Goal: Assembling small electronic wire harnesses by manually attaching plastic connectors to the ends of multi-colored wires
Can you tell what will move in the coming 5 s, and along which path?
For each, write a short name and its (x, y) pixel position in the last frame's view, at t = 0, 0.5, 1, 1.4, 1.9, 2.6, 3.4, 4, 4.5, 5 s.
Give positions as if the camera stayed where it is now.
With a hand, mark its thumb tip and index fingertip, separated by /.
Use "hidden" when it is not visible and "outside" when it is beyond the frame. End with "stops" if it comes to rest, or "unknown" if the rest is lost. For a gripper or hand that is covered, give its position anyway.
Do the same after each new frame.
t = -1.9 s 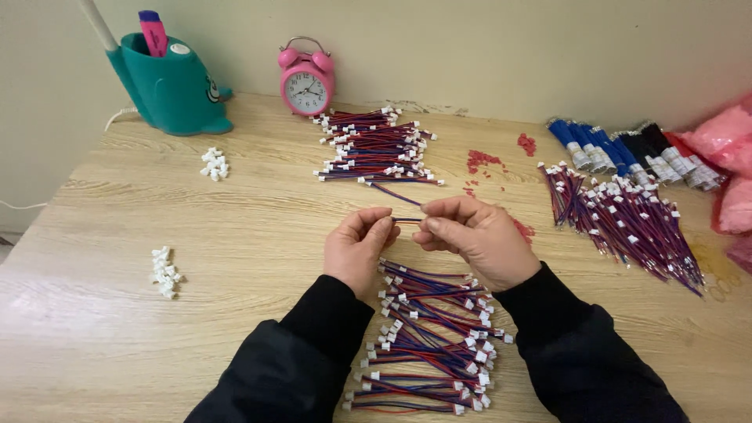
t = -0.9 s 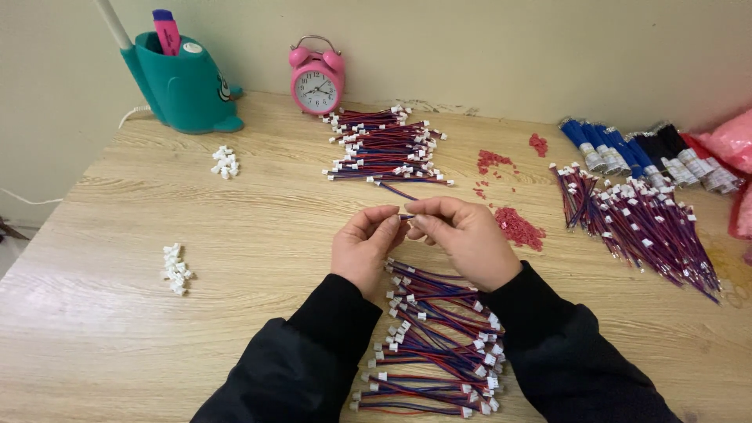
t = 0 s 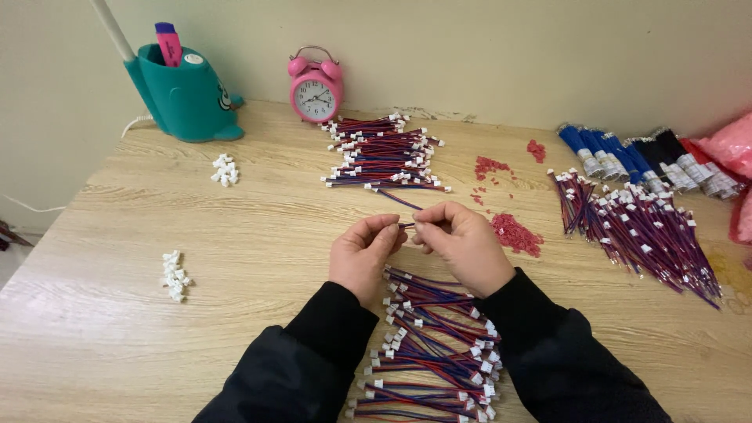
left hand: (394, 227)/(395, 217) (391, 225)/(392, 215) (387, 224)/(389, 213) (388, 224)/(390, 215) (389, 225)/(391, 216) (390, 228)/(380, 216) stops
right hand: (415, 226)/(417, 216) (412, 231)/(406, 223) (407, 229)/(404, 220) (404, 236)/(400, 220) (407, 229)/(400, 220) (400, 230)/(392, 222) (401, 233)/(396, 219) (401, 230)/(391, 223) (401, 228)/(392, 218) (396, 226)/(392, 224)

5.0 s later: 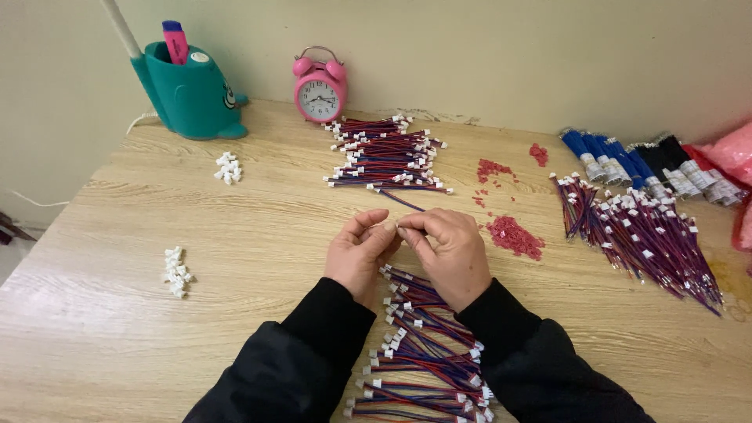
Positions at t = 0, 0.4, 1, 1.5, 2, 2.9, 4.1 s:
red and blue wire harness with white connectors: (412, 230) (415, 233) (432, 274) (433, 283) stops
red and blue wire harness with white connectors: (408, 203) (408, 203) (408, 203) (421, 219) (435, 231) (426, 218) (424, 237)
left hand: (392, 227)/(384, 215) (396, 229)/(384, 212) (399, 244)/(396, 216) (384, 227)/(360, 208) (388, 227)/(388, 222) (385, 222)/(386, 215) (392, 229)/(395, 219)
right hand: (399, 228)/(394, 225) (410, 231)/(404, 218) (424, 215)/(426, 208) (431, 226)/(441, 225) (492, 214)/(491, 212) (485, 214)/(490, 210) (438, 227)/(435, 224)

